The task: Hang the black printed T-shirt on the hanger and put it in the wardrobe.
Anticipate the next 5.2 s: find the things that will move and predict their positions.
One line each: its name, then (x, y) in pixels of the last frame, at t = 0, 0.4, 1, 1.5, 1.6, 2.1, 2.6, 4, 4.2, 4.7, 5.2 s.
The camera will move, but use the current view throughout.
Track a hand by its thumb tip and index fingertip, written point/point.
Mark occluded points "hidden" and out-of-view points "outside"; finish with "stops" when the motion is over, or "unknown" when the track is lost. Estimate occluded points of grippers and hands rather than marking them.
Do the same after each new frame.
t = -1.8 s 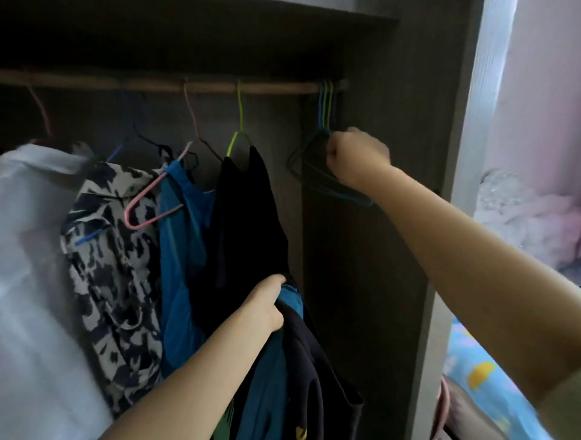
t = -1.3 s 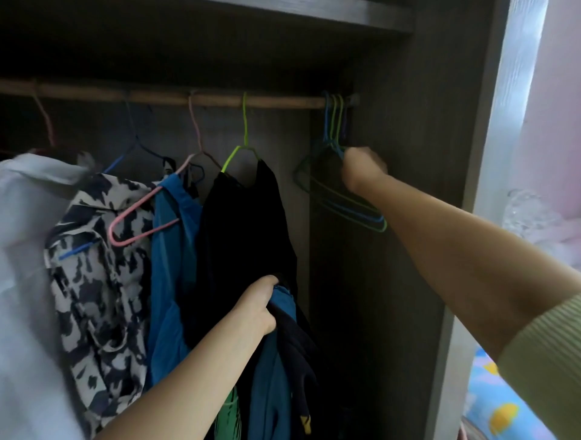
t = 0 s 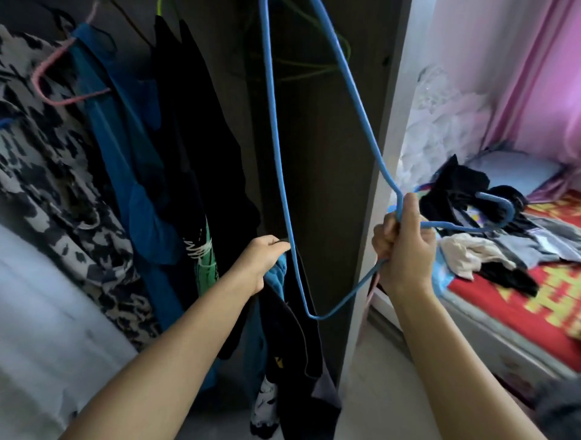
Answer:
black printed T-shirt: (290, 354) (325, 352) (411, 356) (464, 391) (460, 390) (441, 344) (421, 332) (239, 97) (216, 109) (156, 162) (156, 190)
blue hanger: (340, 181) (358, 246) (438, 283) (430, 289) (430, 278) (386, 223) (374, 202) outside outside outside outside
black top with green print on lime hanger: (200, 163) (200, 163) (200, 163) (200, 163) (200, 163) (200, 163) (200, 163) (183, 157) (165, 151) (105, 186) (114, 196)
left hand: (289, 244)/(287, 250) (305, 228)/(308, 231) (296, 252)/(298, 251) (361, 269)/(370, 271) (373, 269)/(374, 270) (350, 223)/(338, 246) (340, 205)/(329, 230) outside outside (23, 6)/outside outside
right hand: (406, 195)/(395, 231) (410, 249)/(393, 284) (449, 264)/(486, 298) (417, 270)/(456, 289) (421, 263)/(456, 285) (526, 267)/(533, 279) (488, 243)/(511, 247) outside/(250, 11) (213, 7)/(214, 26) (108, 18)/(115, 41) outside/(182, 5)

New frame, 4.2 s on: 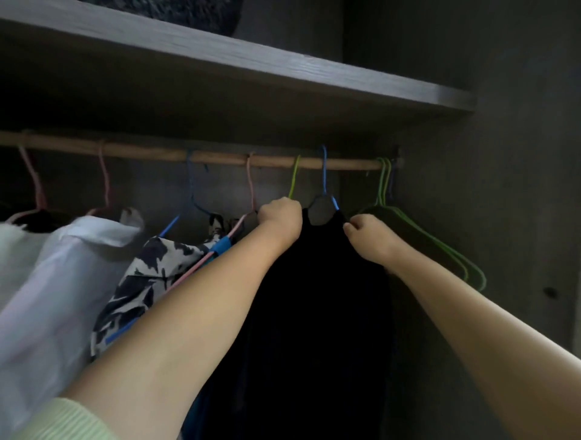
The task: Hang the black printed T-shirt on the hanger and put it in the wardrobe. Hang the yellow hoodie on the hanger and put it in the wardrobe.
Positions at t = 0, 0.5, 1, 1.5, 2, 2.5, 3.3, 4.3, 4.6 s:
black printed T-shirt: (336, 322) (258, 367) (247, 411) (279, 363) stops
blue hanger: (325, 200) (244, 216) (235, 170) (249, 215) stops
black top with green print on lime hanger: (259, 336) (190, 374) (199, 413) (250, 439) stops
left hand: (279, 211)/(283, 208) (196, 222)/(198, 211) (271, 199)/(266, 187) (580, 416)/(561, 395) unknown
right hand: (343, 224)/(341, 239) (256, 235)/(256, 251) (313, 219)/(318, 225) outside/(580, 411) unknown

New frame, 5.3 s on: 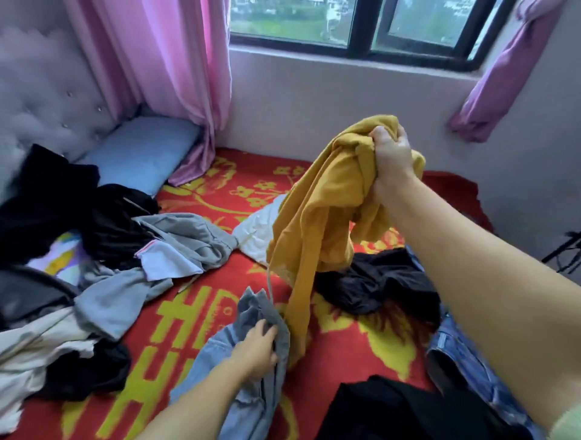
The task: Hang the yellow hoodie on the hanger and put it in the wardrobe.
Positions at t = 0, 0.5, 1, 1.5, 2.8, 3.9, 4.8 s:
yellow hoodie: (331, 204) (359, 197) (119, 285) hidden hidden hidden hidden
left hand: (276, 346)/(278, 320) (381, 142)/(336, 115) unknown
right hand: (370, 132)/(382, 125) (384, 4)/(377, 29) (301, 291)/(303, 271) unknown

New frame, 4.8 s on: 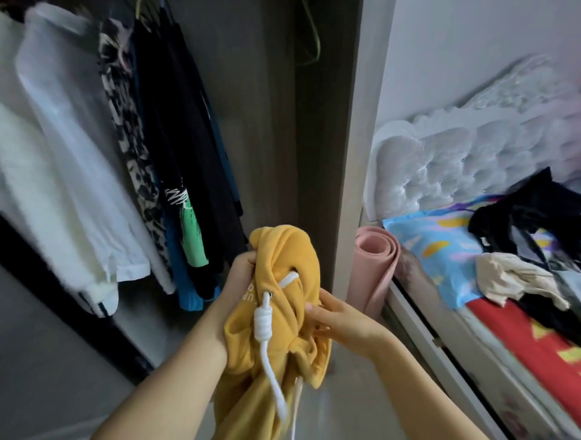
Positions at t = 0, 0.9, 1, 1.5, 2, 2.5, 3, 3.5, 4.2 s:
yellow hoodie: (277, 318) (324, 305) (324, 300) (299, 262) (265, 198) (262, 171) (255, 182) (252, 252) (320, 312)
green hanger: (309, 36) (309, 36) (309, 36) (309, 36) (309, 36) (294, 30) (285, 59) (288, 143) (307, 235)
left hand: (271, 260)/(261, 269) (303, 275)/(276, 254) (278, 273)/(277, 267) (258, 237)/(261, 242) (255, 148)/(259, 149) (245, 121)/(248, 124) (241, 126)/(244, 129) (253, 188)/(252, 193) (252, 195)/(256, 207)
right hand: (296, 307)/(296, 287) (318, 227)/(317, 238) (322, 218)/(323, 229) (311, 172)/(317, 180) (288, 47)/(288, 51) (310, 8)/(309, 2) (288, 58)/(295, 51) (327, 132)/(304, 147) (304, 232)/(299, 252)

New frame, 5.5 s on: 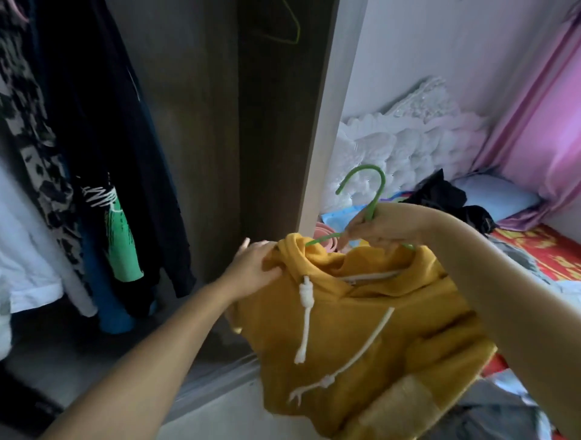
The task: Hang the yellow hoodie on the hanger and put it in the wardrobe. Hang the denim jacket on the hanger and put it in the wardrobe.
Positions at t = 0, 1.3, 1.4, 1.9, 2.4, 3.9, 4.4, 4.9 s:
black printed T-shirt: (123, 136) (143, 122) (124, 94) (116, 84) (96, 90) hidden hidden hidden
yellow hoodie: (363, 331) (292, 178) (270, 157) (201, 102) (203, 163) stops
green hanger: (363, 231) (223, 2) outside outside outside stops
light blue denim jacket: (495, 413) (495, 413) (495, 413) (495, 413) (495, 413) (495, 413) (495, 413) (504, 422)
left hand: (283, 263)/(287, 247) (131, 57)/(114, 60) (107, 46)/(83, 45) (70, 0)/outside (100, 16)/outside (493, 317)/(502, 305) (538, 328)/(541, 321) (494, 357)/(494, 347)
right hand: (340, 236)/(342, 249) (239, 16)/(250, 32) outside/(222, 9) outside outside (573, 387)/(577, 384) outside (551, 377)/(568, 408)

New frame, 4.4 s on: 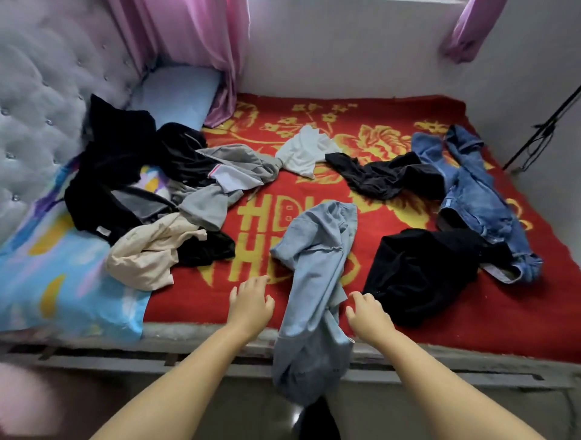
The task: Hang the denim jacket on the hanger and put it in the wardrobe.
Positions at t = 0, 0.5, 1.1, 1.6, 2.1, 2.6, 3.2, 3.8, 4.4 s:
light blue denim jacket: (313, 290) (316, 282) (313, 284) (321, 200) (306, 209) (298, 262) outside outside outside
left hand: (268, 293)/(268, 274) (275, 299)/(271, 284) (275, 290)/(273, 291) (257, 187)/(286, 193) (204, 111)/(217, 111) (179, 204)/(178, 171) outside unknown
right hand: (349, 305)/(352, 298) (313, 275)/(335, 283) (321, 245)/(319, 249) (341, 114)/(322, 129) (368, 147)/(354, 150) (258, 196)/(274, 185) outside/(38, 405) outside unknown

